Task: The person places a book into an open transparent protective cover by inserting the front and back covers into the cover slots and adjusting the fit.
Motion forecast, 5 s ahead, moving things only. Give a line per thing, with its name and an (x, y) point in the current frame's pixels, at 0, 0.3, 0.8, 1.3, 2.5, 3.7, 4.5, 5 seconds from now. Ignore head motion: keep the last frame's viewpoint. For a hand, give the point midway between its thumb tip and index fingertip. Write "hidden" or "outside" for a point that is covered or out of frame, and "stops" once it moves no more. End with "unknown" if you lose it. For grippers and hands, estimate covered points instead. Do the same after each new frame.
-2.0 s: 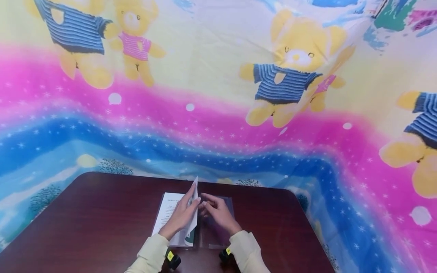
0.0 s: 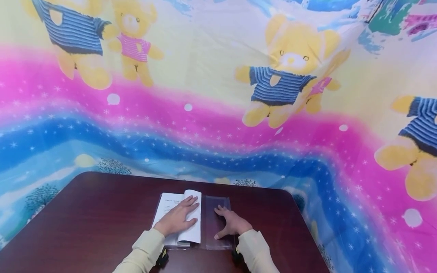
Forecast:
transparent plastic book cover: (206, 222) (207, 222) (209, 222) (210, 223) (212, 223) (219, 223) stops
left hand: (200, 211) (200, 214) (202, 217) (204, 218) (206, 219) (210, 218) (203, 226) (204, 226)

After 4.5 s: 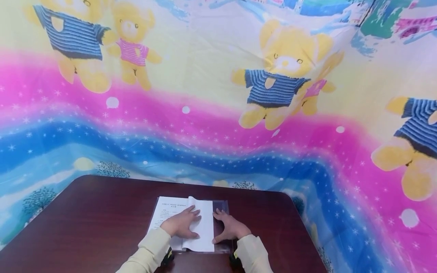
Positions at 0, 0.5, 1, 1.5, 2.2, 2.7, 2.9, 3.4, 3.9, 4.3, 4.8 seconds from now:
green paperback book: (182, 224) (182, 224) (182, 223) (184, 224) (185, 224) (188, 224) stops
left hand: (201, 229) (202, 229) (203, 228) (204, 228) (207, 227) (210, 225) (207, 223) (201, 225) (202, 227) (203, 229) unknown

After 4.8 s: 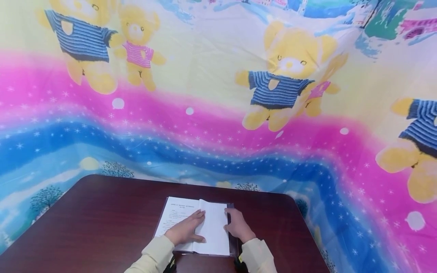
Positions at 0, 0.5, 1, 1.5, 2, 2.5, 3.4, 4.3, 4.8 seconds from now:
green paperback book: (194, 225) (195, 226) (200, 226) (201, 225) (199, 225) (195, 225) (183, 222) (181, 227) (182, 228)
transparent plastic book cover: (225, 229) (229, 229) (232, 226) (231, 223) (226, 220) (215, 216) (181, 224) (179, 228) (181, 229)
right hand: (227, 220) (232, 222) (236, 214) (232, 212) (226, 205) (213, 201) (192, 217) (192, 224) (199, 217)

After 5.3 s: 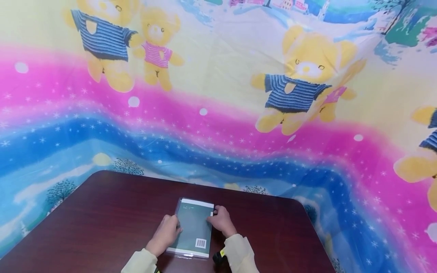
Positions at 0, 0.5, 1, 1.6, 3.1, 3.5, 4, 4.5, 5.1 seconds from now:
green paperback book: (192, 227) (192, 228) (193, 229) (198, 221) (216, 204) (213, 199) (213, 202) (211, 211) (214, 215)
transparent plastic book cover: (191, 228) (192, 229) (193, 229) (197, 221) (216, 204) (213, 199) (213, 202) (211, 211) (214, 215)
left hand: (182, 230) (182, 230) (182, 230) (190, 220) (215, 213) (213, 208) (213, 204) (205, 204) (199, 214)
right hand: (213, 214) (213, 209) (211, 207) (216, 198) (223, 189) (221, 198) (214, 207) (223, 209) (234, 208)

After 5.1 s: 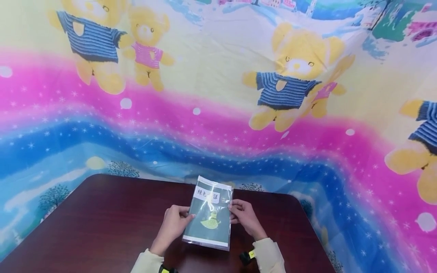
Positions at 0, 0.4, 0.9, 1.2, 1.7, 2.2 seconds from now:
green paperback book: (210, 214) (211, 215) (209, 220) (208, 223) stops
transparent plastic book cover: (210, 214) (211, 215) (209, 221) (209, 224) stops
left hand: (195, 213) (195, 216) (194, 220) (194, 224) (193, 229) (193, 228)
right hand: (230, 206) (229, 206) (226, 213) (226, 216) (224, 220) (225, 221)

